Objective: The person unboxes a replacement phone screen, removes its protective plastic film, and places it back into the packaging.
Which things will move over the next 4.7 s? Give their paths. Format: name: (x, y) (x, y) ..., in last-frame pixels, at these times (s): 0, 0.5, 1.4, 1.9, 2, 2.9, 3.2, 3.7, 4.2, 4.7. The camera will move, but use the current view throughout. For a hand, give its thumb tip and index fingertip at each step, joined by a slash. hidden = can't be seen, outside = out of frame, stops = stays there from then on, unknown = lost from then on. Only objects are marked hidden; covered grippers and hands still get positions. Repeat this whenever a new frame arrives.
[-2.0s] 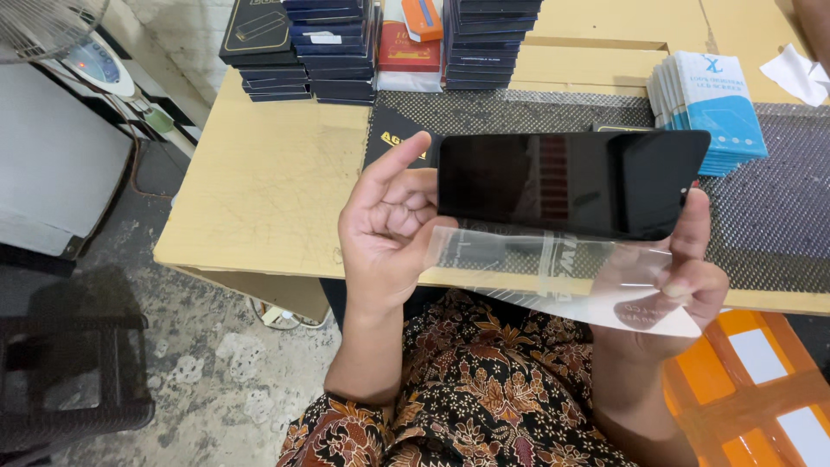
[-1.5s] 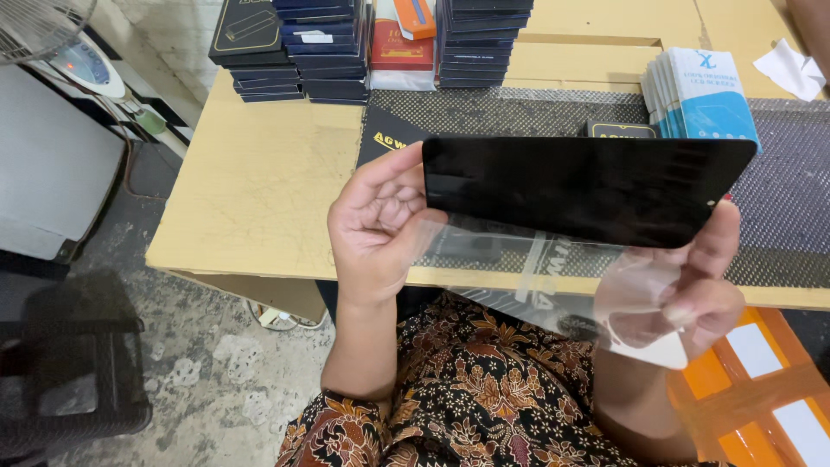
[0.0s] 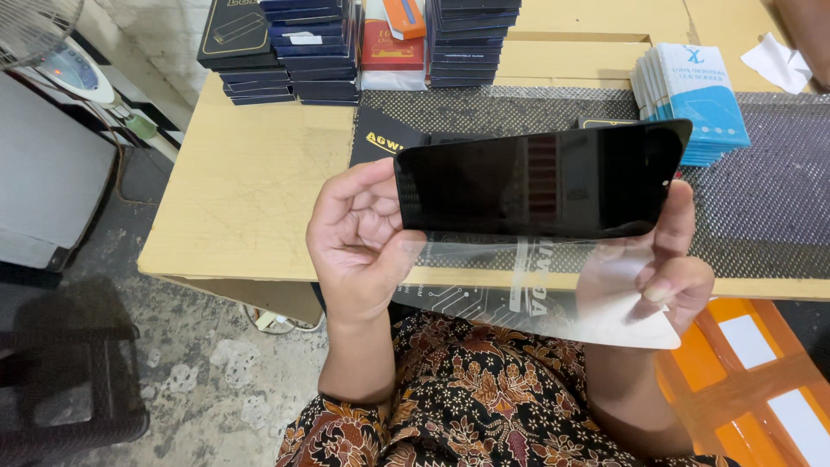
black replacement phone screen: (539, 184) (537, 183) (558, 201) (558, 206) (560, 207) (557, 209) (554, 203) (555, 193) (546, 179) (549, 181)
clear printed protective film: (534, 291) (527, 288) (553, 306) (555, 309) (557, 310) (557, 314) (552, 309) (540, 299) (532, 285) (523, 280)
left hand: (421, 229)/(387, 166) (417, 220)/(382, 163) (424, 248)/(386, 196) (424, 258)/(387, 209) (426, 259)/(390, 209) (429, 267)/(390, 209) (429, 261)/(388, 196) (430, 231)/(396, 171) (426, 213)/(401, 141) (432, 208)/(409, 139)
right hand: (639, 287)/(639, 298) (647, 299)/(635, 300) (659, 274)/(660, 297) (661, 284)/(662, 302) (660, 279)/(664, 302) (667, 292)/(661, 304) (669, 301)/(661, 302) (666, 310)/(659, 314) (660, 301)/(647, 303) (645, 316)/(636, 316)

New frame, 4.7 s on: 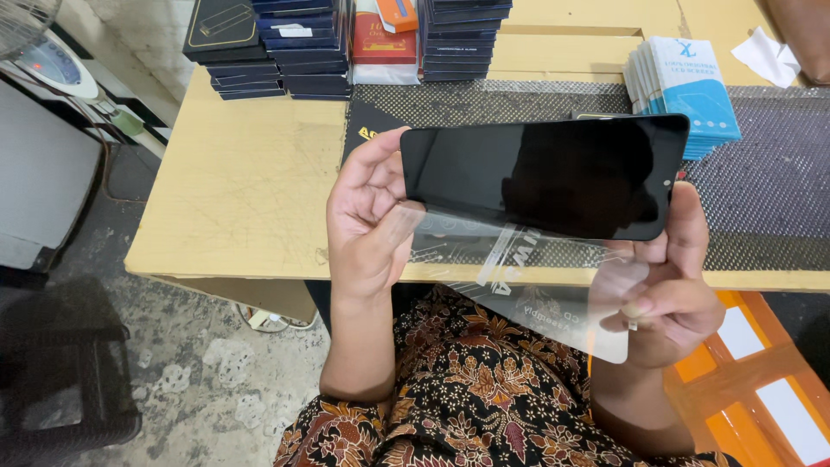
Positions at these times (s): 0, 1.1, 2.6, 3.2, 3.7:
black replacement phone screen: (542, 175) (486, 221) (476, 232) (497, 229) (506, 233)
clear printed protective film: (516, 275) (486, 221) (476, 232) (497, 228) (506, 230)
left hand: (424, 203)/(401, 133) (413, 199)/(419, 181) (412, 205)/(419, 191) (433, 213)/(439, 196) (443, 220)/(448, 204)
right hand: (637, 309)/(629, 309) (565, 235)/(577, 223) (546, 234)/(546, 233) (575, 222)/(575, 227) (588, 222)/(588, 229)

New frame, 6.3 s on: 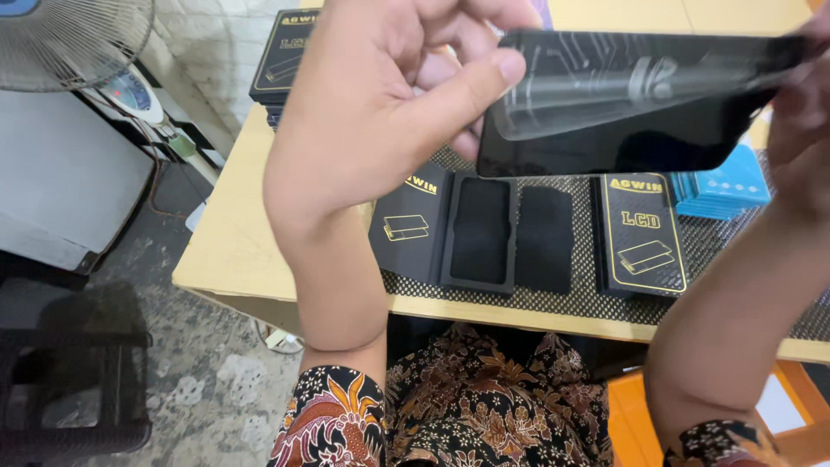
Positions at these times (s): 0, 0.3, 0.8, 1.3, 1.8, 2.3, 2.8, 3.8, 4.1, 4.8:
black replacement phone screen: (632, 104) (567, 184) (544, 221) (539, 221) (528, 222) (527, 208) (541, 217) (528, 192) (522, 171) (508, 161)
clear printed protective film: (635, 80) (568, 158) (544, 199) (539, 202) (530, 205) (530, 211) (546, 217) (528, 192) (522, 171) (508, 161)
left hand: (516, 60)/(532, 23) (472, 155)/(482, 137) (460, 192)/(466, 179) (456, 190)/(463, 176) (446, 185)/(454, 173) (452, 187)/(459, 172) (470, 192)/(477, 179) (443, 179)/(446, 159) (437, 171)/(438, 151) (424, 173)/(423, 151)
right hand: outside/(799, 48) (704, 140)/(715, 139) (660, 175)/(669, 178) (652, 182)/(663, 189) (640, 190)/(645, 204) (641, 193)/(637, 197) (662, 191)/(659, 197) (724, 254)/(723, 262) (496, 302)/(479, 290) (548, 255)/(580, 161)

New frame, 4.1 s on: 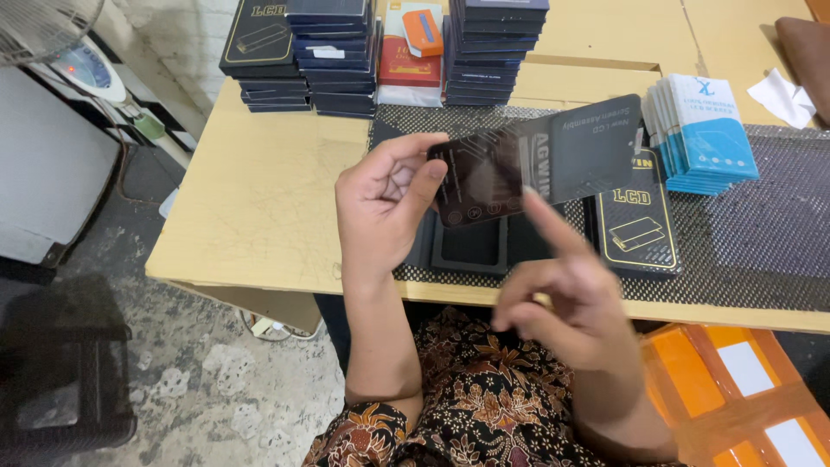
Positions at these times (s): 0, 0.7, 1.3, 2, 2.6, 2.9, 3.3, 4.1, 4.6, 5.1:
black replacement phone screen: (533, 163) (518, 153) (511, 132) (540, 177) (512, 209) (506, 217) (499, 220) (497, 222) (492, 224) (513, 239)
clear printed protective film: (533, 163) (518, 153) (511, 132) (540, 177) (512, 209) (506, 217) (499, 220) (497, 222) (492, 224) (513, 239)
left hand: (440, 163)/(441, 141) (426, 165)/(425, 141) (417, 148)/(412, 121) (512, 224)/(508, 164) (505, 234)/(502, 205) (499, 222)/(498, 196) (482, 217)/(491, 209) (482, 210)/(496, 199) (456, 205)/(479, 203) (504, 237)/(519, 227)
right hand: (505, 304)/(487, 291) (560, 254)/(595, 152) (557, 231)/(581, 155) (527, 240)/(525, 206) (524, 245)/(517, 223) (517, 251)/(508, 236) (506, 257)/(497, 243) (506, 257)/(497, 242) (506, 260)/(496, 244) (540, 238)/(526, 229)

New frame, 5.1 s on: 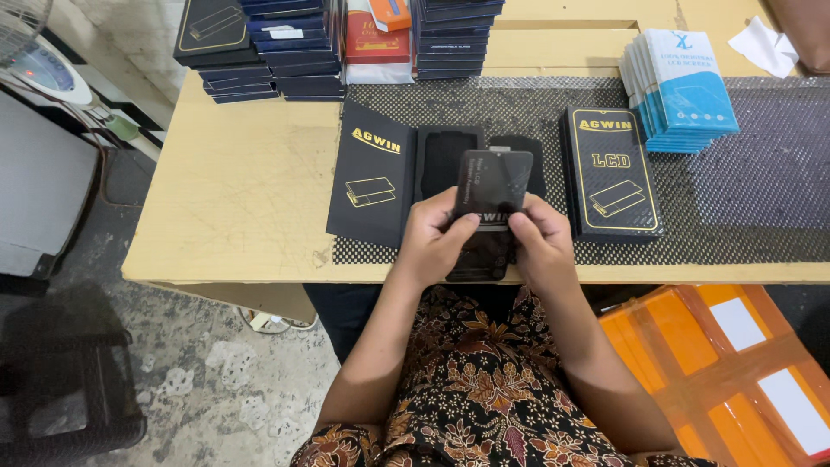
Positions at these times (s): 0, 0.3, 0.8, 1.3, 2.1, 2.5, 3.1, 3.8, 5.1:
black replacement phone screen: (488, 214) (498, 220) (505, 236) (469, 189) (481, 158) (481, 161) (498, 170) (467, 156) (448, 188)
clear printed protective film: (488, 214) (498, 220) (505, 236) (469, 189) hidden hidden hidden (467, 156) (448, 188)
left hand: (477, 213)/(492, 202) (482, 219)/(495, 217) (488, 230)/(499, 225) (460, 197)/(466, 181) (479, 208)/(484, 156) (465, 210)/(481, 164) (468, 216)/(486, 168) (435, 191)/(439, 164) (434, 220)/(436, 202)
right hand: (516, 211)/(502, 203) (529, 210)/(512, 206) (559, 207)/(522, 216) (497, 235)/(487, 211) (469, 241)/(480, 189) (488, 234)/(483, 191) (498, 232)/(509, 182) (494, 194)/(512, 119) (467, 206)/(462, 182)

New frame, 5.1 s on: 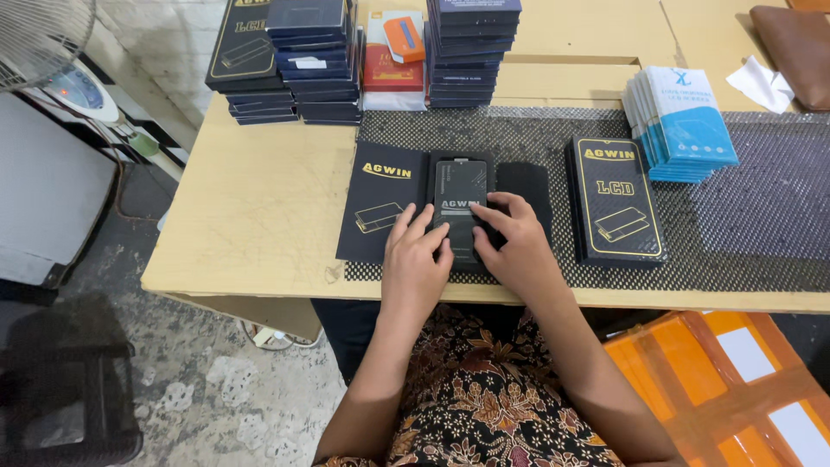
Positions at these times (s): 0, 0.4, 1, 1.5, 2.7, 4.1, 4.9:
black AGWIN LCD box: (423, 202) (423, 202) (423, 202) (416, 200) (415, 196) (458, 196) (462, 202)
black foam pad: (524, 185) (524, 185) (528, 198) (451, 195) (447, 197) hidden hidden
left hand: (445, 242)/(447, 225) (447, 243)/(448, 229) (382, 243)/(380, 235) (382, 244)/(332, 199) (375, 246)/(343, 204) (465, 257)/(462, 221) (457, 272)/(449, 229)
right hand: (477, 230)/(473, 206) (474, 232)/(467, 216) (517, 254)/(512, 227) (464, 246)/(456, 221) (439, 281)/(439, 236) (491, 254)/(501, 203) (462, 274)/(482, 228)

